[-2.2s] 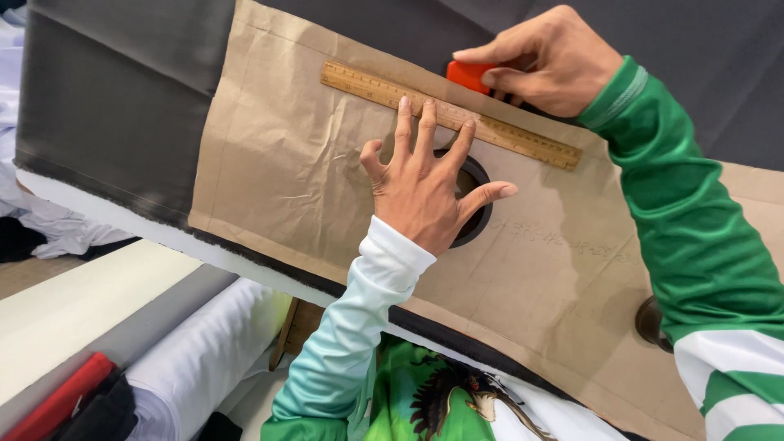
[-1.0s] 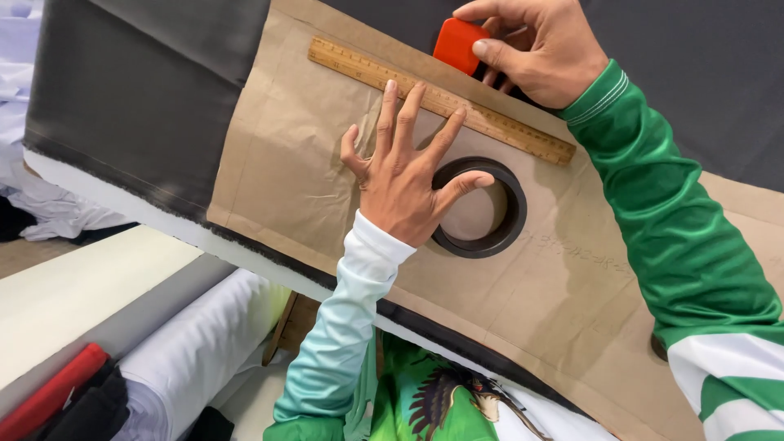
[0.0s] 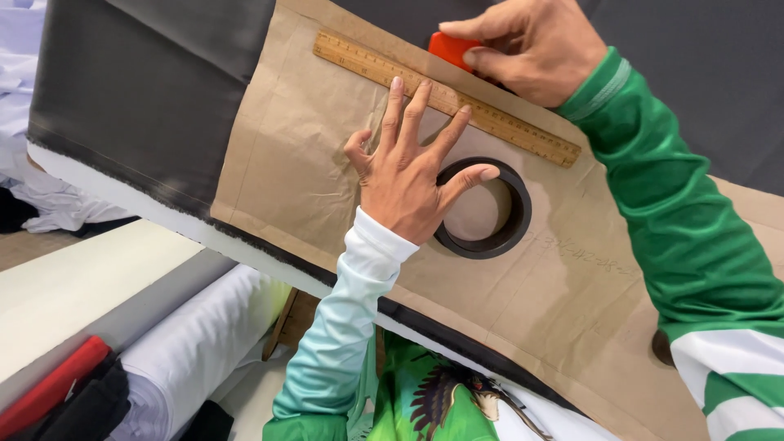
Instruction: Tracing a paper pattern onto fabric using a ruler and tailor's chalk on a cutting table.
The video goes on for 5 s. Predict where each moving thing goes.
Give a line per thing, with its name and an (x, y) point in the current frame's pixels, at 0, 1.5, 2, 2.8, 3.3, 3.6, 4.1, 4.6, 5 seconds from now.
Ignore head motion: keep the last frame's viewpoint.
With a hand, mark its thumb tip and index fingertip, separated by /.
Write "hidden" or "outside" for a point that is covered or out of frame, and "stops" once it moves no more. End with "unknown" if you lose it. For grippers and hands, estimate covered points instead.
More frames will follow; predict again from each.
wooden ruler: (446, 99) (390, 73) (388, 72) (374, 72) (363, 64) stops
square orange tailor's chalk: (453, 50) (374, 4) (363, 5) (507, 1) outside outside outside outside outside
left hand: (497, 170)/(470, 111) (438, 169)/(421, 87) (437, 166)/(420, 86) (428, 166)/(409, 82) (418, 152)/(398, 74) stops
right hand: (465, 54)/(443, 30) (388, 7)/outside (375, 11)/outside (520, 7)/outside outside outside outside outside outside

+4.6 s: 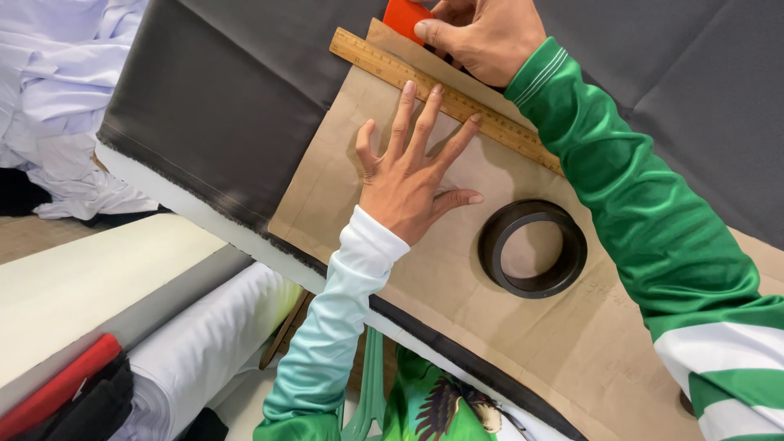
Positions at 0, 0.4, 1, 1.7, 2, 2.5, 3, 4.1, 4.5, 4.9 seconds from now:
wooden ruler: (451, 103) (452, 101) (456, 105) (471, 140) (471, 140) (440, 123) (397, 56) (368, 158) (332, 128) (318, 127)
square orange tailor's chalk: (405, 18) (405, 15) (439, 41) (652, 350) outside (355, 330) (321, 188) (147, 103) (174, 119) (189, 123)
left hand: (487, 195)/(479, 116) (487, 195)/(477, 116) (488, 192)/(478, 115) (653, 409)/(638, 359) outside/(495, 439) (370, 317)/(386, 298) (329, 177)/(322, 183) (156, 93)/(154, 108) (182, 107)/(185, 120) (201, 116)/(195, 129)
right hand: (417, 24)/(431, 25) (416, 24)/(421, 18) (448, 46)/(433, 17) (644, 346)/(673, 332) (619, 418)/(627, 412) (478, 187)/(486, 159) (422, 94)/(437, 83) (345, 223)/(361, 162) (297, 195)/(330, 126) (281, 196)/(321, 119)

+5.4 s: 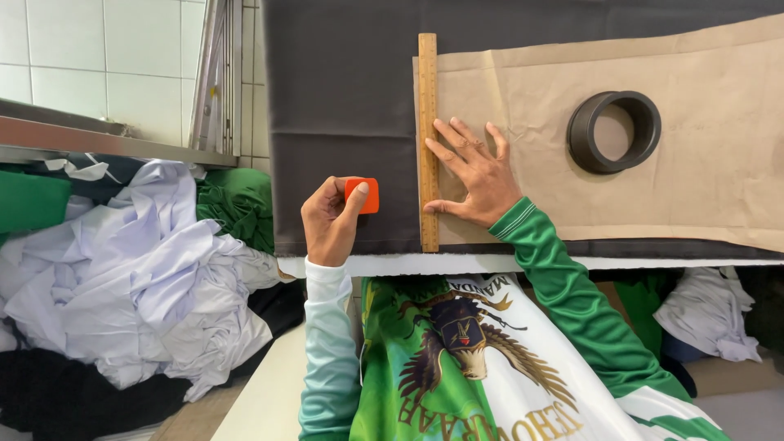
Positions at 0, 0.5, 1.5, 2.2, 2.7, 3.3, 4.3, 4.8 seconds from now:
square orange tailor's chalk: (361, 195) (367, 199) (367, 201) (354, 189) (382, 87) (397, 49) (405, 97) (408, 174)
left hand: (367, 182)/(363, 197) (373, 189)/(367, 202) (374, 191)/(367, 203) (361, 178)/(358, 188) (385, 76)/(375, 100) (398, 39)/(385, 65) (409, 91)/(389, 116) (414, 172)/(396, 195)

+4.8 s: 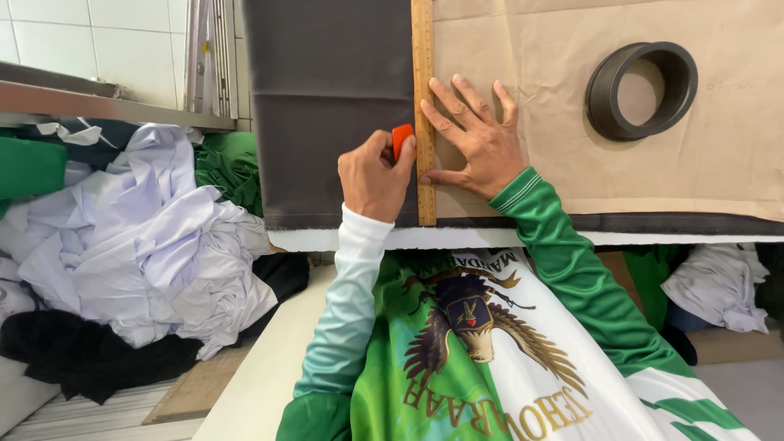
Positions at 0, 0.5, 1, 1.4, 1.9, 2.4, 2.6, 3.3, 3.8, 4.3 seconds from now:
wooden ruler: (424, 104) (424, 107) (423, 107) (423, 110) (423, 107) (424, 109) (424, 105) (438, 107) (444, 106) (571, 81)
square orange tailor's chalk: (403, 141) (409, 223) (377, 125) (383, 37) (392, 22) (400, 131) (402, 181) (320, 207) (412, 214) (482, 200)
left hand: (410, 139)/(391, 164) (416, 220)/(394, 243) (384, 121)/(370, 123) (376, 33)/(378, 21) (390, 26)/(385, 12) (403, 135)/(395, 116) (404, 187)/(397, 169) (317, 206)/(304, 191) (411, 203)/(421, 185) (480, 200)/(458, 204)
right hand: (417, 182)/(422, 104) (418, 183)/(422, 104) (416, 184)/(421, 101) (418, 181)/(425, 99) (418, 179)/(426, 98) (415, 183)/(423, 100) (415, 184)/(423, 100) (445, 177)/(465, 144) (440, 196)/(463, 206) (538, 214)/(515, 212)

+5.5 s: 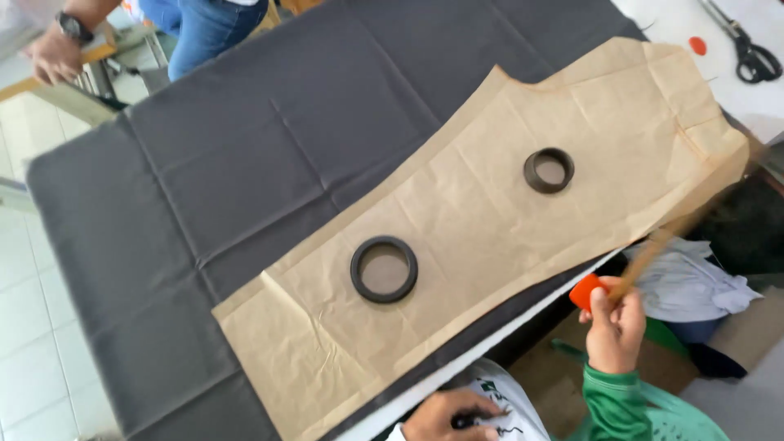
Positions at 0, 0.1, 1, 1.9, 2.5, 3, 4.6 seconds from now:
wooden ruler: (668, 239) (672, 202) outside (573, 140) (577, 150) stops
square orange tailor's chalk: (589, 293) (607, 286) (775, 117) (631, 143) (637, 136) (642, 130) (642, 130)
brown paper trouser pattern: (478, 214) (478, 214) (478, 214) (478, 214) (478, 214) (466, 235) (499, 226)
left hand: (496, 428)/(498, 409) (513, 425)/(517, 414) (605, 274)/(606, 275) (511, 293)/(494, 299) (508, 287)/(502, 294) (497, 280)/(496, 288) (487, 287)/(478, 292)
right hand: (609, 289)/(616, 282) (617, 286)/(621, 276) (782, 116)/outside (639, 137)/(617, 122) (592, 105)/(584, 100) (513, 95)/(507, 88) (585, 161)/(581, 165)

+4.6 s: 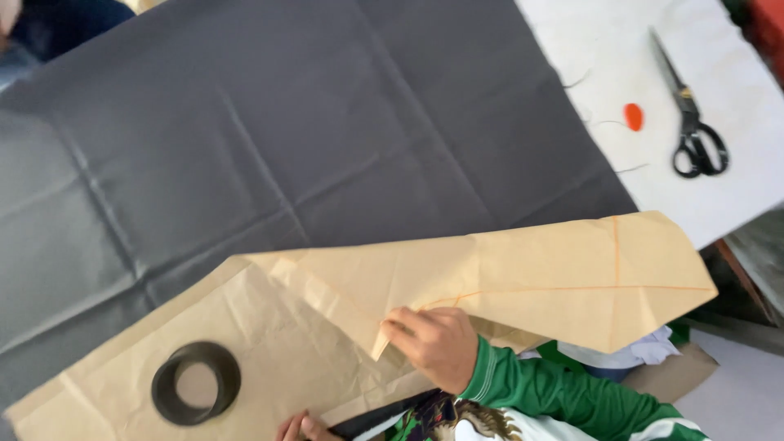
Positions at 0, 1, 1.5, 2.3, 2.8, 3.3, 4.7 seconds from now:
brown paper trouser pattern: (337, 337) (318, 328) stops
left hand: (303, 418)/(301, 413) outside outside outside outside/(299, 439) stops
right hand: (400, 319)/(390, 330) (467, 250)/(467, 234) (551, 256)/(555, 248) (663, 252)/(660, 263) (679, 230)/(663, 234) (669, 241)/(663, 236) (668, 237)/(664, 234)

